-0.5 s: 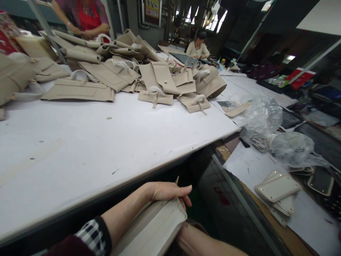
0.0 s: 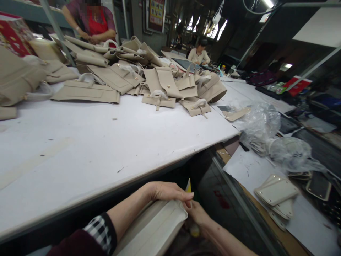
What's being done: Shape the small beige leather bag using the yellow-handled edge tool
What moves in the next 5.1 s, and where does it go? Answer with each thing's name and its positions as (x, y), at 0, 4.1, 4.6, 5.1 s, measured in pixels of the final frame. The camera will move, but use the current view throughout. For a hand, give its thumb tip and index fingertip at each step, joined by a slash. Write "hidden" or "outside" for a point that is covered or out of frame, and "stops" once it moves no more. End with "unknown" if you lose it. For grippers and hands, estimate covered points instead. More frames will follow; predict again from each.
yellow edge tool: (191, 203) (171, 187) (185, 187) (180, 185)
left hand: (195, 198)/(192, 210) (173, 197)/(167, 215) (173, 200)/(161, 180) (173, 201)/(169, 179)
right hand: (186, 200)/(187, 203) (166, 189)/(168, 192) (180, 186)/(188, 186) (166, 182)/(176, 179)

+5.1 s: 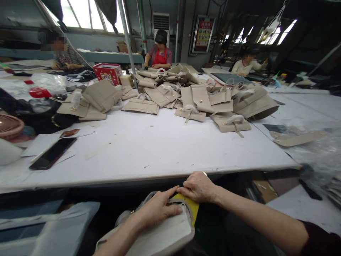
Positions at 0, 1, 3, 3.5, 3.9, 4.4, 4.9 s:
small beige leather bag: (157, 232) (156, 237) hidden hidden hidden (111, 255) outside
yellow edge tool: (192, 199) (194, 211) (102, 221) (103, 222) (105, 223) (110, 220) (120, 230)
left hand: (181, 210)/(182, 188) (182, 207)/(179, 211) unknown
right hand: (178, 190)/(190, 193) (180, 193)/(189, 200) (70, 255)/(95, 230) outside/(97, 232) (72, 255)/(100, 231) (81, 245)/(101, 230) (90, 239)/(115, 231)

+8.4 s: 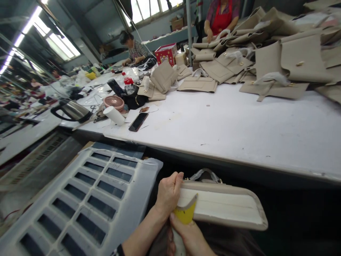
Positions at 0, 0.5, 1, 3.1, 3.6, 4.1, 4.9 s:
small beige leather bag: (218, 204) (222, 201) (208, 200) (219, 188) stops
yellow edge tool: hidden (193, 223) (260, 131) (273, 137) stops
left hand: (182, 174)/(182, 187) (165, 165)/(180, 172) (171, 200)/(171, 183) unknown

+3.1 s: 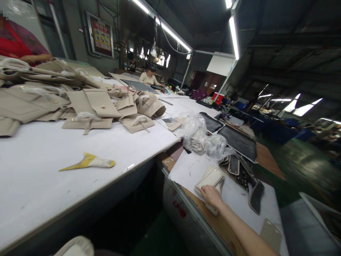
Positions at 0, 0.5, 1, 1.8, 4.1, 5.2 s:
small beige leather bag: (76, 248) (76, 248) (76, 248) (76, 248) outside outside
beige studded base panel: hidden (210, 166) (154, 145) (77, 159) outside outside
beige studded base panel: hidden hidden hidden (40, 183) outside outside
right hand: (200, 190)/(202, 191) (210, 160)/(211, 162) (141, 146)/(143, 147) (88, 150)/(88, 154) outside (70, 246)/(88, 253)

